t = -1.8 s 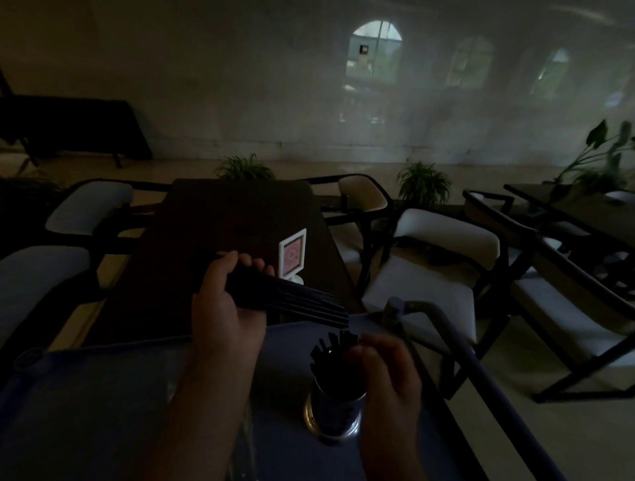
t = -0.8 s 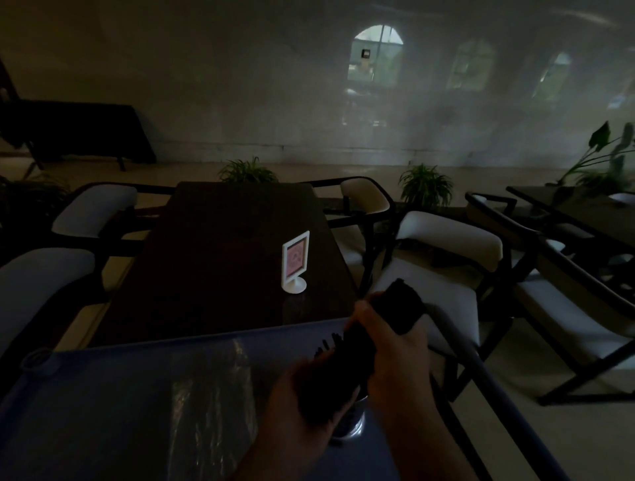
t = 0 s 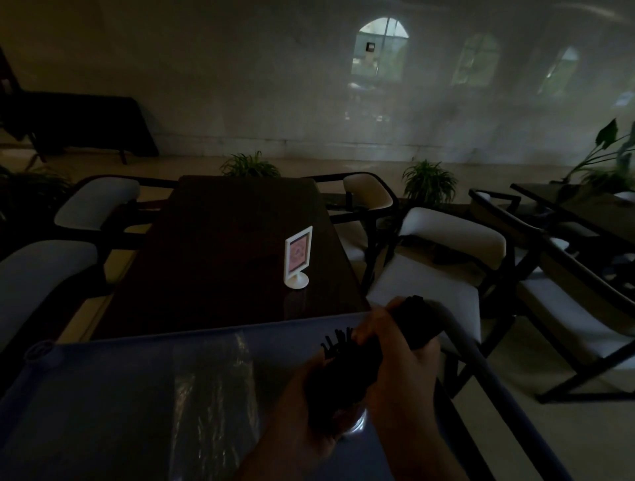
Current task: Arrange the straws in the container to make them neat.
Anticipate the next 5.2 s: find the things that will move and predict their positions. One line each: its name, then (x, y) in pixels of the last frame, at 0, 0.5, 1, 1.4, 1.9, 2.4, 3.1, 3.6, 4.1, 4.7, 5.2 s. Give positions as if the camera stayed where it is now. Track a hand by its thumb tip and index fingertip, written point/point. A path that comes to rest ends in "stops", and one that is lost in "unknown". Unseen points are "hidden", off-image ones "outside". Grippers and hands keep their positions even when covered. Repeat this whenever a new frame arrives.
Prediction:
bundle of black straws: (369, 362) (361, 383) (400, 403) (389, 389) (396, 367) (374, 356) (359, 363) (353, 362) (348, 359) stops
left hand: (331, 360)/(351, 377) (318, 344)/(325, 352) (302, 334)/(314, 345) (341, 324)/(351, 324) (344, 338)/(347, 336) (342, 338)/(353, 339) (340, 324)/(347, 329) (334, 331)/(343, 337) (309, 334)/(325, 334) (324, 404)/(320, 396) (316, 407)/(319, 410)
right hand: (369, 314)/(378, 318) (399, 365)/(396, 359) (433, 373)/(428, 375) (403, 366)/(407, 368) (408, 345)/(409, 343) (361, 351)/(372, 328) (344, 371)/(381, 338) (337, 371)/(353, 347) (335, 370)/(346, 350) stops

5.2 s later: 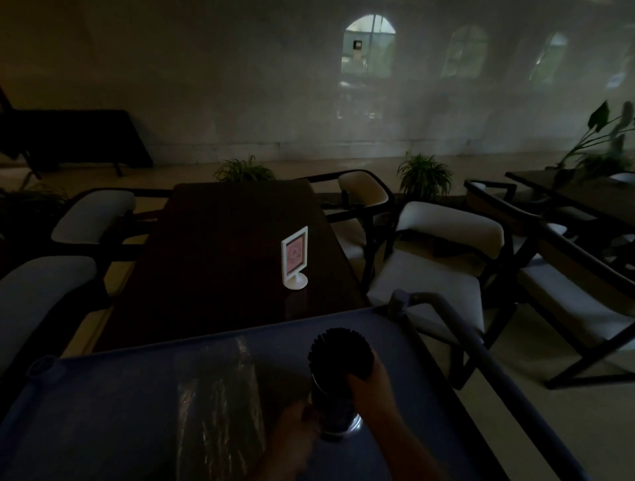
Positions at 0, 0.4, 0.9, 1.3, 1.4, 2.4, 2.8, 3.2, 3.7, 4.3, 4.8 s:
bundle of black straws: (343, 357) (343, 358) (342, 357) (343, 358) (341, 357) (338, 359) (338, 357) (337, 355) (329, 354) (306, 317) (298, 288)
single black straw: hidden (304, 429) (286, 395) (296, 352) (288, 353) (304, 357) (300, 357) (299, 346) (300, 342) hidden hidden
left hand: (319, 406)/(321, 409) (300, 435)/(304, 448) (301, 355)/(311, 357) (293, 342)/(295, 335) (289, 344)/(292, 338) (349, 406)/(328, 366) (334, 385)/(323, 362) (326, 361)/(322, 347) (330, 345)/(329, 349) (315, 293)/(315, 302) (261, 250)/(269, 260)
right hand: (340, 370)/(345, 352) (341, 373)/(349, 352) (337, 378)/(350, 353) (337, 368)/(347, 351) (337, 367)/(347, 351) (335, 371)/(343, 353) (338, 375)/(347, 356) (339, 377)/(346, 355) (337, 371)/(344, 353) (353, 357)/(365, 335) (315, 333)/(317, 343)

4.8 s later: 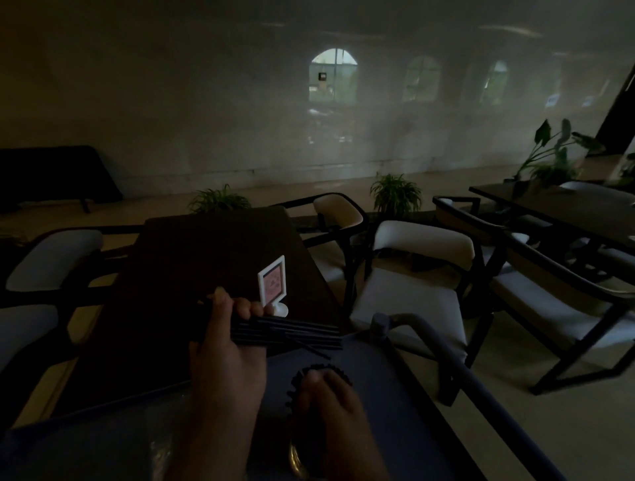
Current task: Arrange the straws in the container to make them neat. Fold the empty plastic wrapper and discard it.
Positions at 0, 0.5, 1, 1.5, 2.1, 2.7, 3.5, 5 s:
bundle of black straws: (270, 331) (312, 349) (314, 332) (319, 352) (369, 376) (371, 414) (331, 396) (329, 382)
left hand: (229, 295)/(238, 305) (234, 342)/(255, 336) (261, 359)/(289, 348) (290, 364)/(301, 367) (296, 364)/(299, 376) (317, 383)/(317, 369) (302, 378)/(309, 373) (326, 401)/(321, 364)
right hand: (292, 375)/(294, 386) (332, 305)/(326, 317) (287, 298)/(289, 296) (301, 304)/(301, 308) (395, 323)/(394, 346) (387, 372)/(388, 389) (324, 404)/(346, 350) (326, 404)/(335, 367)

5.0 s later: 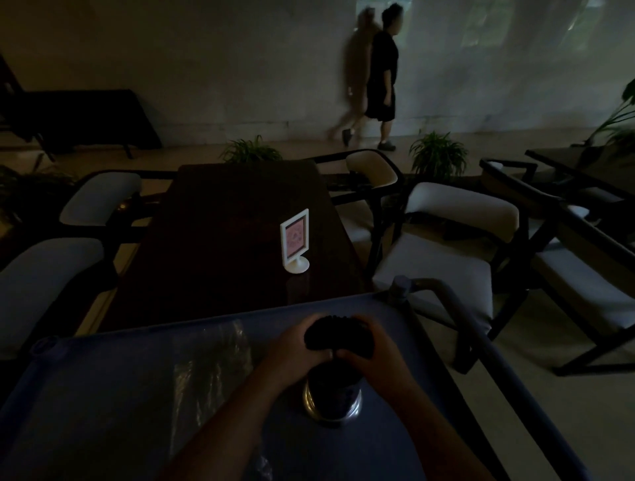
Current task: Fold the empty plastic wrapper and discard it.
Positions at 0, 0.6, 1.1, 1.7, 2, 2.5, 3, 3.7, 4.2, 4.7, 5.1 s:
bundle of black straws: (339, 335) (338, 351) stops
clear plastic wrapper: (211, 389) (211, 389) (211, 389) (214, 412) (202, 391) (161, 341) (111, 350) (105, 359) (105, 391) (134, 377) (144, 401)
left hand: (335, 353)/(333, 318) (197, 336)/(202, 328) (150, 398)/(158, 390) (178, 413)/(170, 414) (171, 381)/(175, 383) (90, 341)/(104, 332) (39, 368)/(61, 327) (38, 366)/(46, 351) (9, 350)/(40, 347) (69, 377)/(81, 368) (51, 385)/(39, 398)
right hand: (334, 356)/(347, 322) (245, 327)/(244, 311) (234, 389)/(230, 384) (249, 388)/(257, 389) (231, 374)/(226, 378) (204, 329)/(186, 330) (184, 329)/(136, 306) (175, 352)/(143, 327) (178, 319)/(169, 329) (179, 357)/(171, 372) (202, 339)/(187, 356)

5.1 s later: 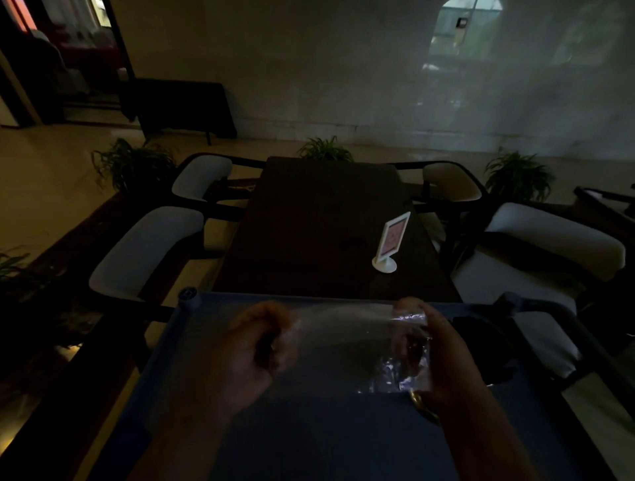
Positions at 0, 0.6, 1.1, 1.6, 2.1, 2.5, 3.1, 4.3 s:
clear plastic wrapper: (357, 349) (330, 381) (329, 348) (334, 346) (349, 360) (361, 331) (289, 380) outside
left hand: (283, 320)/(291, 327) (332, 367)/(340, 346) (324, 328)/(323, 313) (310, 339)/(314, 334) (311, 336)/(328, 350) (347, 325)/(333, 302) (277, 413)/(280, 392) outside
right hand: (403, 308)/(392, 319) (347, 336)/(340, 296) (343, 330)/(329, 328) (347, 344)/(345, 348) (379, 338)/(374, 338) (411, 317)/(375, 314) (297, 389)/(287, 385) outside

